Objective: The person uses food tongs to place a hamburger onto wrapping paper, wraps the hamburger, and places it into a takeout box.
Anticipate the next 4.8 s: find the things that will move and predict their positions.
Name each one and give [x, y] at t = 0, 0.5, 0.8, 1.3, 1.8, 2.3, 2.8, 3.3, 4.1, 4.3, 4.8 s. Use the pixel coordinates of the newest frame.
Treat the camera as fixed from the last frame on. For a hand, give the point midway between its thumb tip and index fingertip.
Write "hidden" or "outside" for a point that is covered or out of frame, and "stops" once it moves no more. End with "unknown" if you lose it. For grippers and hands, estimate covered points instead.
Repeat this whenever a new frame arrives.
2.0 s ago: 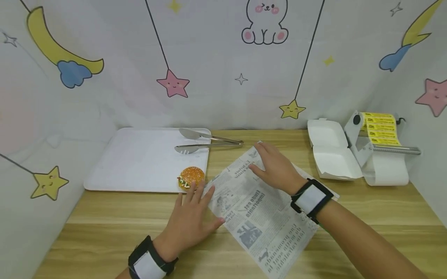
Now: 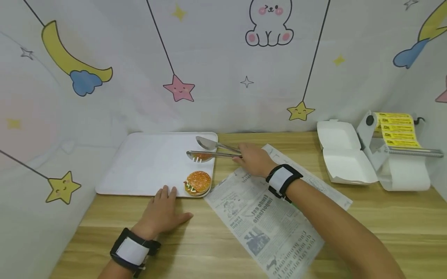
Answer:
metal food tongs: [220, 150] [221, 177] [222, 177] [223, 178] [224, 180] [225, 178] [256, 177] [300, 191] [304, 199] [305, 196] [280, 162]
sesame bun hamburger: [198, 183] [198, 183] [198, 183] [198, 183] [198, 182] [197, 180] [228, 175] [267, 185] [273, 192] stops
right hand: [232, 154] [233, 177] [235, 179] [236, 180] [236, 181] [239, 181] [273, 183] [316, 199] [323, 206] [323, 204] [292, 170]

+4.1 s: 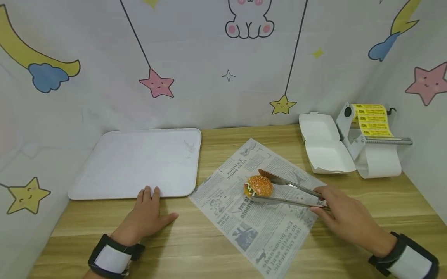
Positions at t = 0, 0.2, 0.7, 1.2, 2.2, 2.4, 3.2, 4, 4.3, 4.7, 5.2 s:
metal food tongs: [289, 193] [289, 190] [264, 158] [203, 135] [181, 146] stops
left hand: [165, 200] [165, 200] [164, 201] [164, 201] [164, 201] [164, 201] [165, 201] [165, 200] [165, 200] [194, 170] [238, 151]
right hand: [307, 198] [307, 196] [276, 165] [220, 142] [191, 150] [190, 151] [189, 151] [268, 149] [289, 183] [293, 195] unknown

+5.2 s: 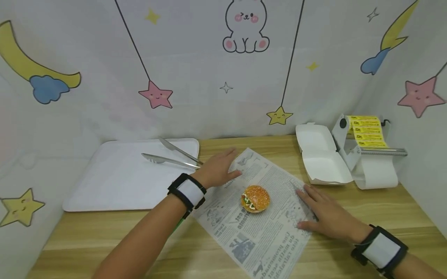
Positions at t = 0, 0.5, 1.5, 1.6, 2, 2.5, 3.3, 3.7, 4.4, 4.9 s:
newsprint-patterned wrapping paper: [256, 216] [256, 216] [257, 210] [258, 210] [262, 213] [267, 215] [266, 214] [264, 214] [266, 212] [264, 210]
left hand: [235, 160] [241, 159] [251, 153] [253, 161] [256, 195] [254, 217] [249, 215] [248, 215] [248, 216] [252, 209]

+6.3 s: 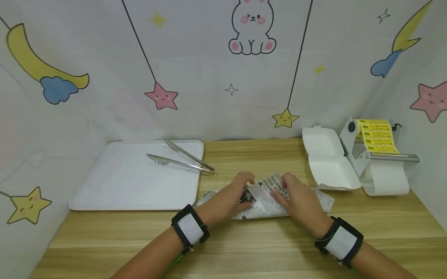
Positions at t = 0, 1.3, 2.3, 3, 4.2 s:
left hand: [250, 193] [251, 194] [256, 201] stops
right hand: [272, 189] [263, 194] [265, 196] [276, 219] [278, 204]

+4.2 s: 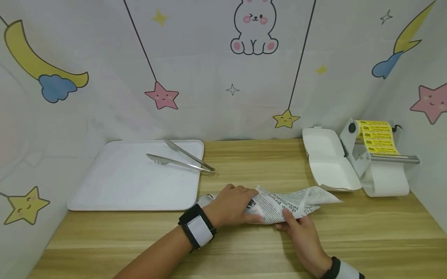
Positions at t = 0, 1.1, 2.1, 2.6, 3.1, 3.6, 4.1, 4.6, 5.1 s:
newsprint-patterned wrapping paper: [269, 207] [264, 209] [259, 210] [259, 210] [258, 211] [258, 212] [249, 210] [248, 210] [245, 209]
left hand: [256, 204] [255, 209] [246, 201] [247, 206] [248, 196] [250, 207] [219, 185] [214, 190] [212, 188]
right hand: [278, 204] [274, 205] [269, 207] [266, 203] [262, 207] stops

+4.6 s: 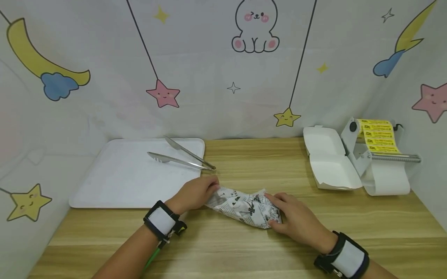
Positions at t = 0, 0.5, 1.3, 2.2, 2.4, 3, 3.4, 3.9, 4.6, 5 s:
newsprint-patterned wrapping paper: [249, 208] [245, 207] [249, 206] [263, 206] [263, 209] stops
left hand: [215, 188] [213, 186] [220, 188] [253, 201] [255, 202] [257, 199] [254, 201] [254, 200] [253, 205] [253, 205]
right hand: [262, 206] [262, 206] [263, 206] [263, 208] [264, 210] [263, 210] [270, 191] [266, 204] [269, 203] [312, 172]

